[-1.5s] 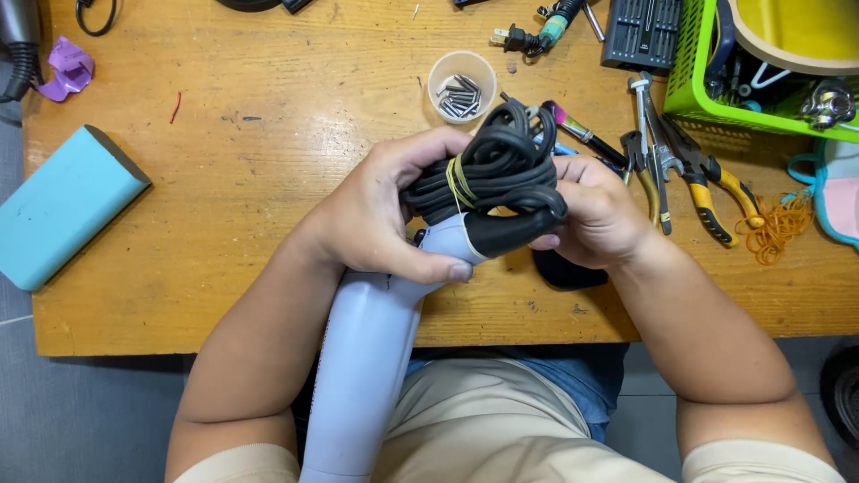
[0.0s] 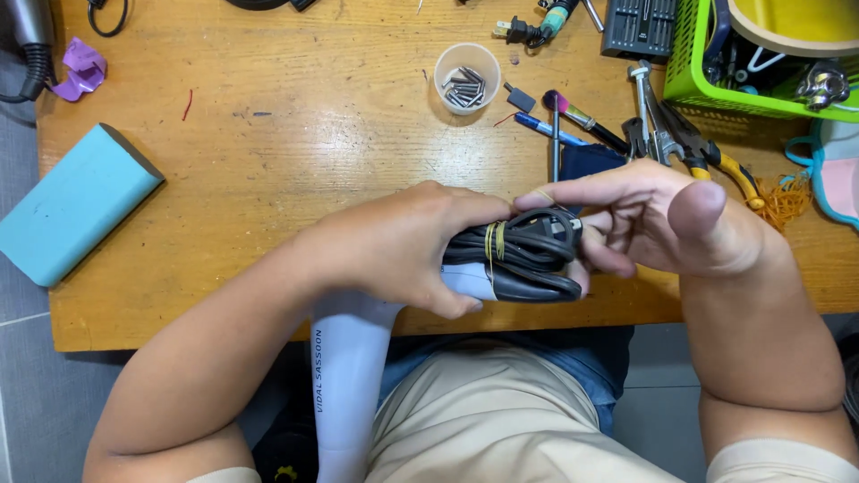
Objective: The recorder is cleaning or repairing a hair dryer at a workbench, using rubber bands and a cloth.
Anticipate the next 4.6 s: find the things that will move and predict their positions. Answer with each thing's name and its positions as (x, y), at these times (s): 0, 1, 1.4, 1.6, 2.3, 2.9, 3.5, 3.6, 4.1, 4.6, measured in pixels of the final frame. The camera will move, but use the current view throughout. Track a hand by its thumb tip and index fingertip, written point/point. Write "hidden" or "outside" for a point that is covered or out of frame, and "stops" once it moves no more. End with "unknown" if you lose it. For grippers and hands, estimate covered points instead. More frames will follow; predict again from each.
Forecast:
lavender hair dryer with black cord: (356, 315) (354, 296) (362, 297) (363, 297) (374, 302) (374, 291) (370, 294) (371, 295) (368, 296) (377, 289)
yellow rubber band: (540, 201) (534, 203) (473, 227) (471, 217) (473, 222) (475, 225) (465, 233) (468, 236) (482, 226) (484, 201)
left hand: (470, 305)/(512, 241) (475, 264)/(506, 189) (471, 250)/(494, 162) (464, 244)/(477, 141) (465, 228)/(475, 136) (457, 216)/(452, 124) (454, 215)/(446, 123) (456, 216)/(449, 123) (458, 223)/(449, 126) (463, 222)/(455, 123)
right hand: (714, 194)/(521, 208) (556, 278)/(576, 249) (484, 297)/(470, 288) (481, 284)/(468, 275) (456, 261)/(427, 195) (486, 291)/(491, 264) (472, 295)/(490, 272) (468, 329)/(479, 281) (494, 316)/(514, 290) (603, 179)/(554, 162)

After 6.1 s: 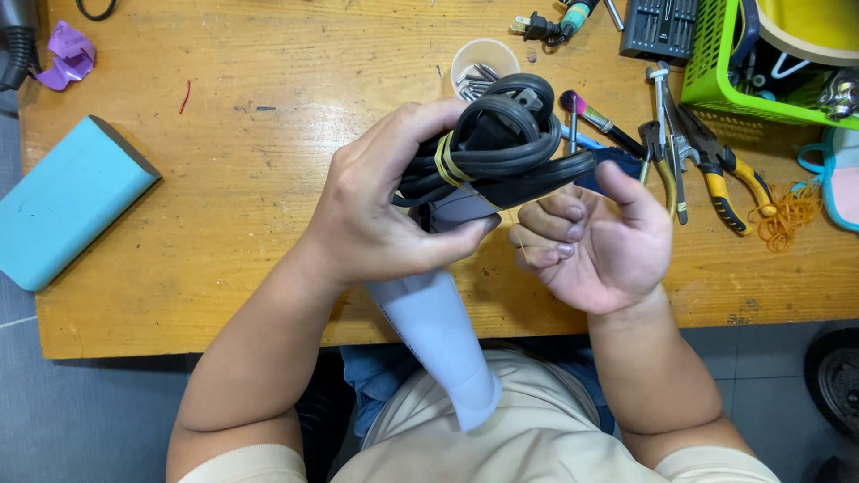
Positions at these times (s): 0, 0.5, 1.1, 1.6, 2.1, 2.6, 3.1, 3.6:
lavender hair dryer with black cord: (405, 275) (421, 279) (419, 280) (409, 265) (411, 252) (410, 256) (409, 241) (405, 239)
yellow rubber band: (517, 239) (584, 159) (566, 169) (476, 183) (467, 154) (451, 138) (457, 89) (448, 74)
left hand: (486, 212)/(462, 114) (499, 213)/(473, 130) (496, 207)/(477, 125) (483, 197)/(455, 95) (481, 169)/(447, 63) (487, 153)/(443, 56) (446, 97)/(427, 34) (426, 85)/(432, 57)
right hand: (596, 173)/(587, 227) (831, 163)/(566, 148) (719, 131)/(557, 152) (528, 180)/(515, 165) (506, 176)/(489, 130) (495, 174)/(493, 114) (454, 345)/(452, 220) (457, 331)/(448, 211)

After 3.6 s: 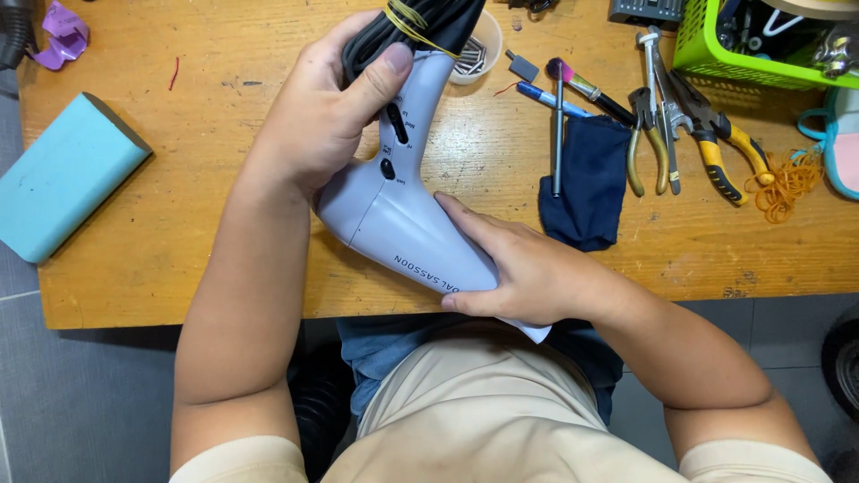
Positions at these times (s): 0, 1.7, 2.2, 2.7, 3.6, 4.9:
lavender hair dryer with black cord: (393, 212) (408, 195) (406, 189) (399, 188) (338, 211) (318, 201)
yellow rubber band: (427, 42) (461, 7) (459, 4) outside (284, 18) hidden
right hand: (448, 307)/(439, 188) (489, 291)/(454, 180) (485, 287)/(453, 174) (476, 284)/(448, 174) (533, 262)/(509, 161) (714, 170)/(724, 129)

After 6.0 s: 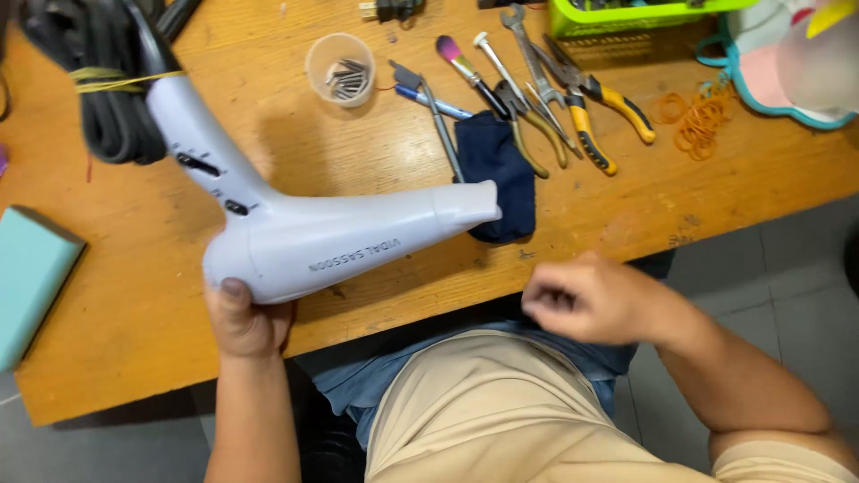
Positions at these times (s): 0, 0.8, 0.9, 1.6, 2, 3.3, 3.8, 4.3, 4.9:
lavender hair dryer with black cord: (289, 239) (257, 247) (266, 253) (286, 255) (285, 255) (282, 244) (277, 246) (270, 251) (255, 238)
yellow rubber band: (141, 81) (100, 112) (122, 128) (177, 147) (181, 147) (179, 132) (169, 135) (168, 139) (173, 110)
orange rubber band: hidden (434, 143) (435, 147) (441, 150) (441, 150) (448, 145) (442, 144) (437, 151) (430, 170)
left hand: (225, 278)/(224, 222) (197, 285)/(216, 257) (203, 286)/(229, 267) (237, 276)/(270, 269) (229, 284)/(264, 292) outside outside (426, 340)/(425, 266) (387, 250)/(352, 210)
right hand: (545, 287)/(544, 282) (412, 233)/(430, 174) (415, 232)/(431, 177) (426, 234)/(437, 177) (423, 233)/(434, 175) (429, 230)/(438, 168) (424, 232)/(431, 166) (423, 218)/(426, 170) (416, 247)/(415, 190)

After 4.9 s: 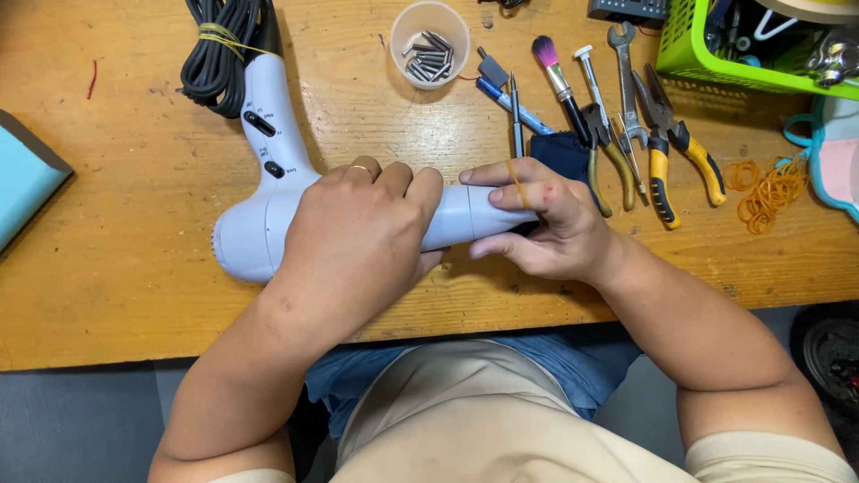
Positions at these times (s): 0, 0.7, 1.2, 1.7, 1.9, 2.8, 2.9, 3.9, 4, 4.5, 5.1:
lavender hair dryer with black cord: (302, 215) (302, 217) (279, 194) (290, 190) (291, 187) (302, 181) (306, 180) (306, 175) (306, 176) (304, 182) (287, 178)
yellow rubber band: (244, 47) (240, 58) (211, 35) (218, 31) (222, 28) (247, 11) (255, 14) (250, 15) (252, 17) (249, 24) (236, 16)
orange rubber band: (518, 185) (573, 115) (564, 123) (512, 167) (503, 174) (481, 189) (482, 192) (465, 174) (464, 174) (464, 174) (447, 175)
left hand: (434, 253)/(413, 205) (440, 237)/(412, 205) (428, 219)/(387, 172) (431, 224)/(413, 173) (435, 222)/(416, 167) (468, 221)/(472, 131) (466, 223)/(482, 133) (468, 220)/(455, 132) (464, 219)/(447, 139) (464, 217)/(462, 124) (471, 211)/(444, 124)
right hand: (478, 262)/(499, 204) (579, 154)/(530, 124) (562, 136)/(530, 129) (480, 210)/(499, 130) (477, 216)/(488, 133) (469, 227)/(466, 158) (469, 231)/(459, 162) (481, 211)/(469, 194) (483, 202)/(475, 195) (490, 190)/(498, 194) (488, 197)/(486, 203)

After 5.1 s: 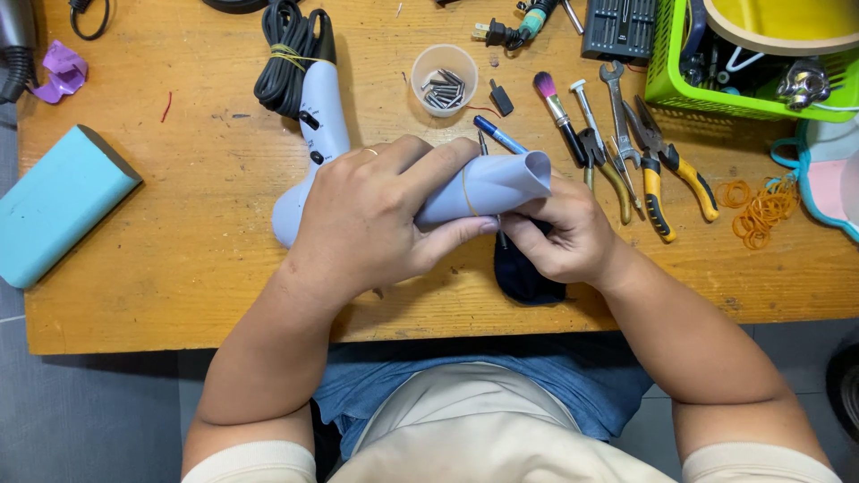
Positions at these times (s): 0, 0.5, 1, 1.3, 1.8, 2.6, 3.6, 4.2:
lavender hair dryer with black cord: (333, 190) (322, 189) (326, 189) (306, 173) (312, 168) (292, 189) (309, 194) (313, 191)
yellow rubber band: (303, 59) (288, 58) (285, 58) (266, 44) (269, 39) (270, 53) (284, 52) (298, 52)
orange rubber band: (468, 193) (481, 192) (490, 186) (474, 169) (487, 168) (468, 208) (457, 216) (450, 214)
left hand: (491, 222)/(469, 146) (482, 210)/(469, 129) (485, 212)/(481, 135) (460, 191)/(457, 121) (449, 137)/(464, 106) (431, 203)/(431, 155) (490, 285)/(464, 249) (428, 235)/(444, 183)
right hand: (505, 213)/(504, 219) (500, 215)/(495, 219) (499, 208)/(495, 214) (501, 202)/(496, 204) (496, 193)/(487, 197) (491, 222)/(504, 229) (479, 230)/(475, 211) (478, 228)/(480, 225)

